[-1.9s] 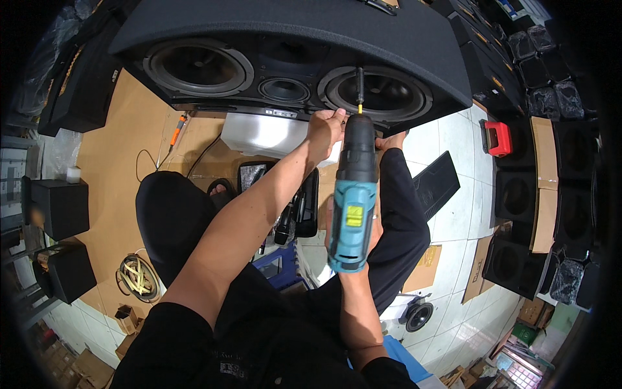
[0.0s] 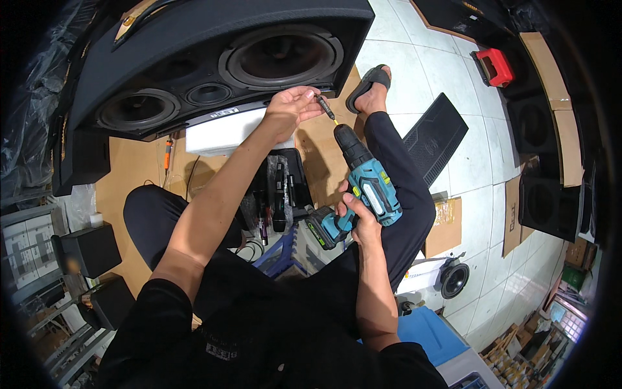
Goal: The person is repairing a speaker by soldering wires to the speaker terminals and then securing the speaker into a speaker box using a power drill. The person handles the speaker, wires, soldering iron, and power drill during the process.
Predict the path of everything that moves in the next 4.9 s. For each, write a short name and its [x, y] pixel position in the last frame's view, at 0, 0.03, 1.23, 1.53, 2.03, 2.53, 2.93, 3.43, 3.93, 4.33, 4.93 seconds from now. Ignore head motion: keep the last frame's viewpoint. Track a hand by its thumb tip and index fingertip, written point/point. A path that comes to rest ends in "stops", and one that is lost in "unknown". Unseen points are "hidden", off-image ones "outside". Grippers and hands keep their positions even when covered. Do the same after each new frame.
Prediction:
teal and black cordless drill: [365, 182] [365, 182] [333, 172] [333, 169] [332, 165] [333, 164] [329, 180] [303, 180] [298, 181] [280, 175] [280, 174]
left hand: [312, 91]/[319, 93] [312, 91]/[318, 93] [313, 82]/[326, 86] [313, 79]/[326, 84] [306, 89]/[317, 95] [285, 95]/[297, 102] [257, 99]/[267, 102] [241, 102]/[250, 100] [245, 99]/[256, 100] [254, 92]/[265, 91] [255, 91]/[266, 91]
right hand: [345, 197]/[345, 186] [345, 197]/[345, 186] [330, 181]/[343, 157] [328, 177]/[343, 153] [328, 173]/[343, 149] [324, 173]/[340, 151] [318, 188]/[327, 173] [290, 197]/[293, 188] [290, 195]/[294, 178] [283, 188]/[292, 156] [282, 189]/[291, 155]

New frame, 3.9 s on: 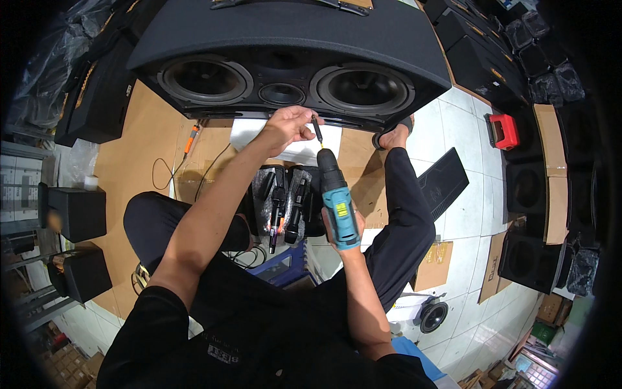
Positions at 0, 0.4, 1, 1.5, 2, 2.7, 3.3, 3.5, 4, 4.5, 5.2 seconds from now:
teal and black cordless drill: [336, 198] [325, 189] [324, 188] [320, 189] [318, 186] [315, 182] [353, 209] [367, 208] [384, 206] [400, 192] [398, 187]
left hand: [310, 111]/[317, 115] [318, 107]/[325, 110] [319, 107]/[325, 110] [318, 105]/[326, 109] [318, 108]/[325, 112] [311, 123]/[315, 128] [343, 98]/[355, 107] [357, 94]/[369, 106] [389, 95]/[399, 108] [407, 87]/[419, 97] [411, 82]/[417, 65]
right hand: [326, 209]/[334, 195] [324, 201]/[341, 175] [321, 202]/[338, 174] [317, 200]/[335, 174] [317, 197]/[334, 171] [312, 195]/[330, 168] [337, 217]/[352, 201] [344, 217]/[360, 204] [367, 210]/[375, 200] [382, 197]/[390, 188] [383, 191]/[392, 188]

